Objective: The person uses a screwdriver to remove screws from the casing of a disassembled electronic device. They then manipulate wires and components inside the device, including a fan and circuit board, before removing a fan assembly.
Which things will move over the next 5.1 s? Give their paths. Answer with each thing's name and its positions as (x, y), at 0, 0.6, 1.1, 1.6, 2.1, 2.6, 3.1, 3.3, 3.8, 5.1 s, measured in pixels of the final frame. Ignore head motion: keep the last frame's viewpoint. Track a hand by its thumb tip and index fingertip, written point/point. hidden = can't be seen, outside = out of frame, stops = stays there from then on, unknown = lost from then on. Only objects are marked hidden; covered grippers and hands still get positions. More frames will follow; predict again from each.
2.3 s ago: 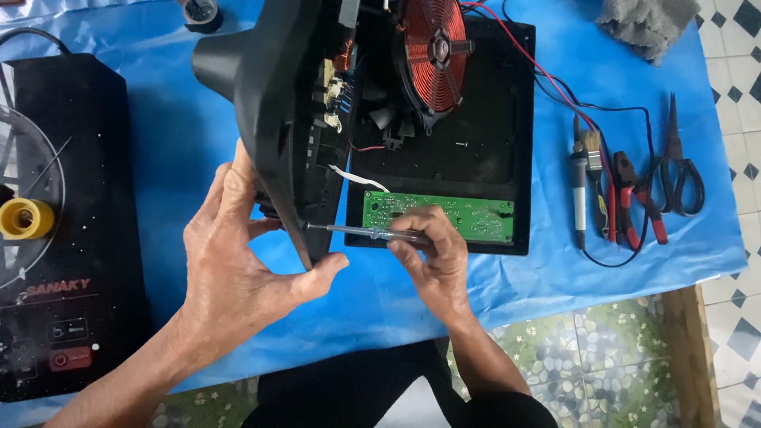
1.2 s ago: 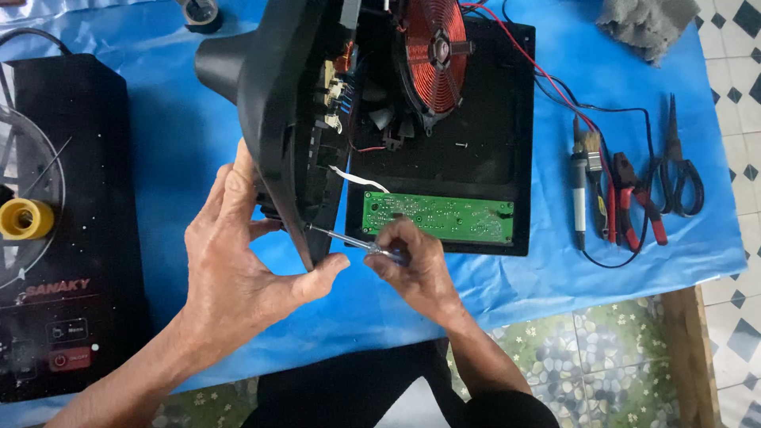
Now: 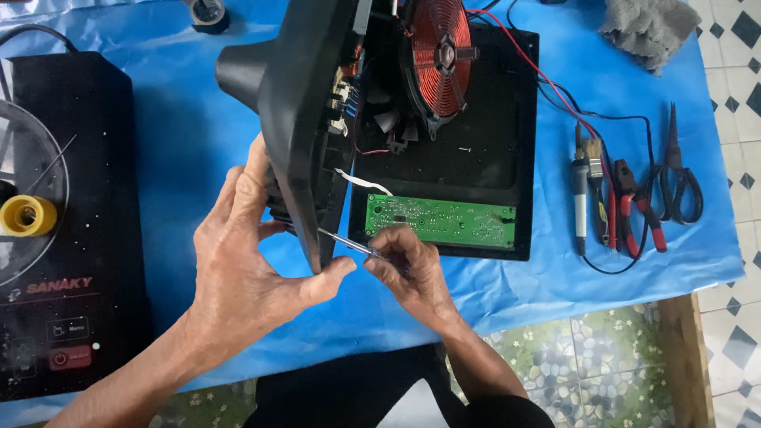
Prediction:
clear-handled screwdriver: (366, 251) (366, 249) (373, 249) (367, 259) (378, 260) (371, 257) (372, 258) (372, 258) (359, 244) (361, 236)
right hand: (367, 263)/(377, 253) (378, 253)/(376, 250) (371, 258)/(381, 250) (369, 267)/(371, 258) (378, 271)/(380, 256) (367, 268)/(366, 252) (365, 269)/(365, 252) (365, 266)/(365, 251) (370, 257)/(364, 247) (367, 241)/(369, 235)

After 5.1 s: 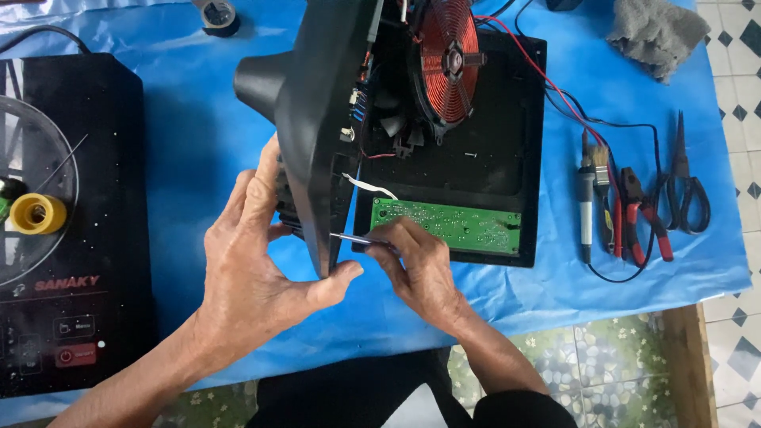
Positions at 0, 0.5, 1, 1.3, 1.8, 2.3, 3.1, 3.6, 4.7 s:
black plastic cooktop base casing with main board: (320, 114) (321, 115) (321, 117) (322, 118) (326, 119) (330, 117) (348, 120) (358, 120) (365, 120)
left hand: (356, 264)/(269, 135) (360, 265)/(272, 138) (360, 265)/(275, 135) (359, 262)/(274, 132) (361, 263)/(274, 133) (362, 263)/(279, 135) (367, 272)/(285, 137) (372, 276)/(290, 139) (366, 275)/(292, 138)
right hand: (371, 247)/(373, 240) (373, 244)/(367, 237) (375, 245)/(362, 231) (369, 240)/(369, 230) (373, 237)/(368, 228) (368, 239)/(365, 235) (341, 239)/(362, 250) (343, 242)/(352, 240) (333, 248)/(336, 229)

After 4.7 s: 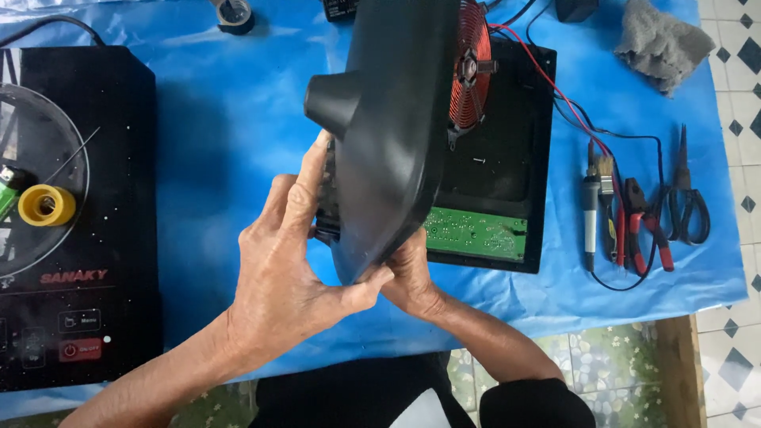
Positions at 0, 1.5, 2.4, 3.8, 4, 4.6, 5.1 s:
clear-handled screwdriver: hidden hidden (486, 140) (375, 82) (343, 78) (291, 80) (256, 23)
black plastic cooktop base casing with main board: (391, 122) (393, 122) (363, 122) (245, 163) (253, 172) (260, 190) (222, 191)
round copper induction coil: (467, 68) (467, 68) (467, 68) (361, 30) (335, 25) (270, 27) (277, 27)
left hand: (385, 275)/(319, 137) (386, 274)/(319, 141) (367, 273)/(297, 154) (273, 295)/(242, 258) (285, 301)/(252, 267) (281, 304)/(253, 323) (245, 373)/(269, 330)
right hand: (348, 248)/(351, 229) (349, 251)/(359, 224) (477, 162)/(496, 155) (426, 59)/(413, 70) (392, 46)/(376, 57) (317, 26)/(317, 54) (299, 9)/outside

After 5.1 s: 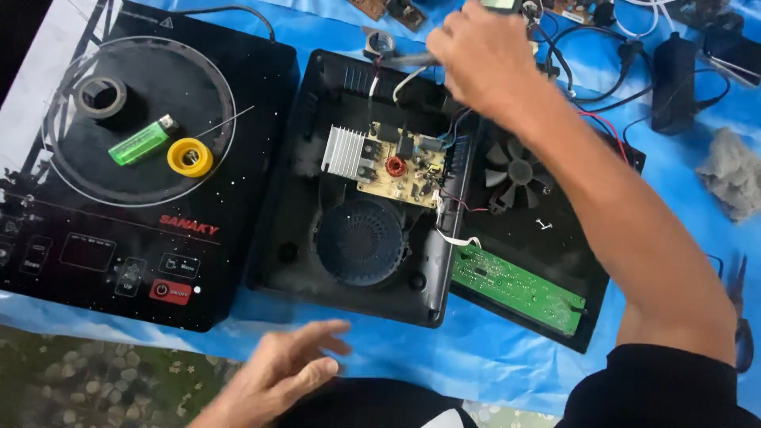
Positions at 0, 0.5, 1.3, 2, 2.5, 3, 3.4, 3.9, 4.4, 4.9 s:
clear-handled screwdriver: (416, 59) (463, 61) (537, 65) hidden hidden outside (479, 36) (517, 80) (625, 267) (622, 294)
black plastic cooktop base casing with main board: (366, 190) (366, 190) (366, 190) (366, 190) (366, 190) (366, 190) (373, 197) (380, 194) (414, 185) (395, 200)
round copper induction coil: (440, 69) (437, 69) (440, 54) (403, 35) (394, 51) stops
left hand: (330, 358)/(349, 325) (413, 100)/(410, 39) (417, 128)/(407, 68) (367, 41)/(344, 38) (365, 74)/(332, 18) (364, 61)/(349, 59) (384, 114)/(346, 43) (387, 109)/(349, 44) (459, 296)/(465, 229) (433, 314)/(448, 312)
right hand: (456, 59)/(450, 47) (463, 68)/(475, 57) (496, 60)/(512, 40) outside (433, 22)/(429, 4) (444, 33)/(445, 18) (461, 130)/(485, 127) (496, 126)/(507, 99) (598, 270)/(629, 280) (594, 295)/(609, 302)

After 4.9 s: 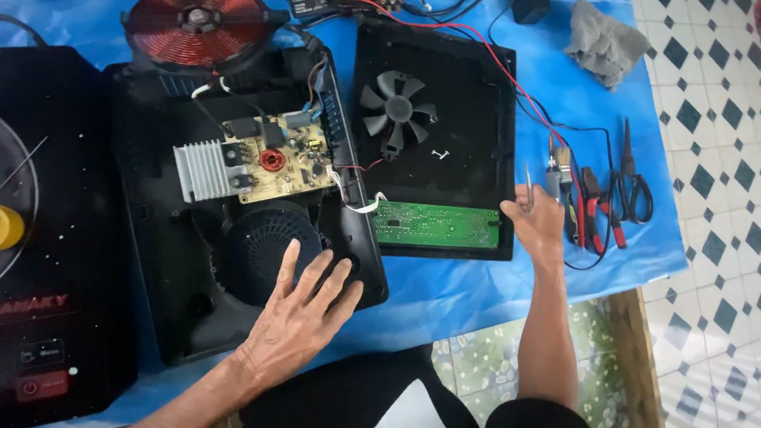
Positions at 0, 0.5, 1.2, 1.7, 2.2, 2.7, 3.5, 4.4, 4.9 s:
clear-handled screwdriver: (529, 194) (546, 173) (543, 152) (397, 205) (393, 197) (444, 145) (453, 190) (434, 198) (434, 198)
black cooktop panel with green circuit board: (434, 143) (450, 142) (439, 145) (437, 147) (431, 139) stops
left hand: (341, 293)/(355, 285) (349, 300)/(357, 289) (344, 302)/(348, 286) (325, 316)/(333, 308) (324, 313)/(332, 306) (327, 286)/(325, 270) (333, 168)/(333, 155) (321, 148)/(318, 150) (293, 150)/(292, 148)
right hand: (506, 204)/(521, 205) (529, 188)/(536, 184) (514, 178)/(510, 172) (392, 207)/(393, 210) (387, 205)/(387, 210) (462, 162)/(442, 169) (451, 189)/(441, 187) (329, 160)/(321, 125) (313, 156)/(311, 148)

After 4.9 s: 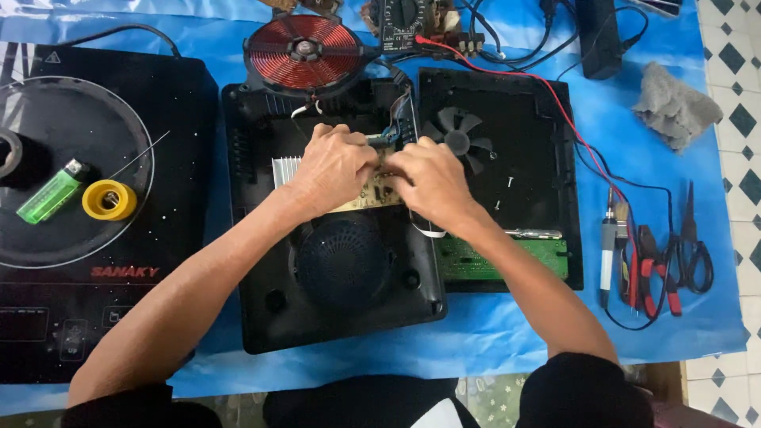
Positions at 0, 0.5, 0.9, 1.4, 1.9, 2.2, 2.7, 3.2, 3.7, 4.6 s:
left hand: (368, 170)/(368, 168) (354, 183)/(354, 169) (353, 182)/(352, 171) (353, 185)/(351, 178) (350, 181)/(355, 174) (352, 186)/(358, 168) (343, 179)/(344, 173) (346, 183)/(348, 181) (349, 204)/(350, 183) (372, 174)/(373, 172)
right hand: (387, 179)/(388, 171) (376, 171)/(378, 171) (372, 175)/(382, 170) (373, 172)/(375, 170) (369, 173)/(377, 168) (383, 144)/(383, 147) (380, 153)/(381, 155) (373, 166)/(386, 163) (377, 164)/(379, 164) (394, 175)/(387, 159)

